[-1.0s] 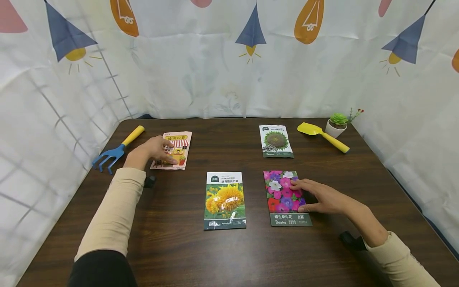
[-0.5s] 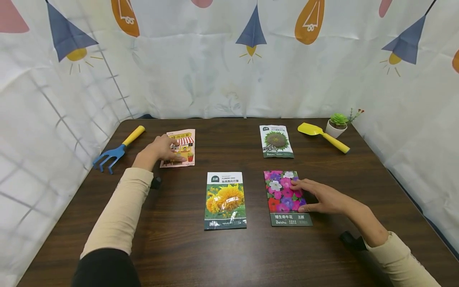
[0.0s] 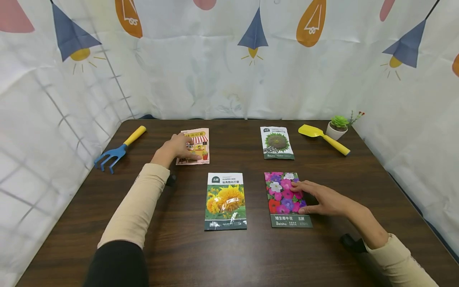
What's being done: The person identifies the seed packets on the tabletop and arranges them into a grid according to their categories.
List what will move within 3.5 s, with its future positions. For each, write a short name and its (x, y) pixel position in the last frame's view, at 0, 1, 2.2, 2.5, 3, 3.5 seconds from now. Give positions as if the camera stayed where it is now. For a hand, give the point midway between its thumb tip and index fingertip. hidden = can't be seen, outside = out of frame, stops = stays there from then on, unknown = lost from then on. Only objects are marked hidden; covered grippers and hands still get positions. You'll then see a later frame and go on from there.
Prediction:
pink seed packet with striped market stall picture: (194, 147) (218, 144) (227, 142) stops
left hand: (188, 150) (213, 150) (223, 147) (223, 147) (223, 145) (220, 137)

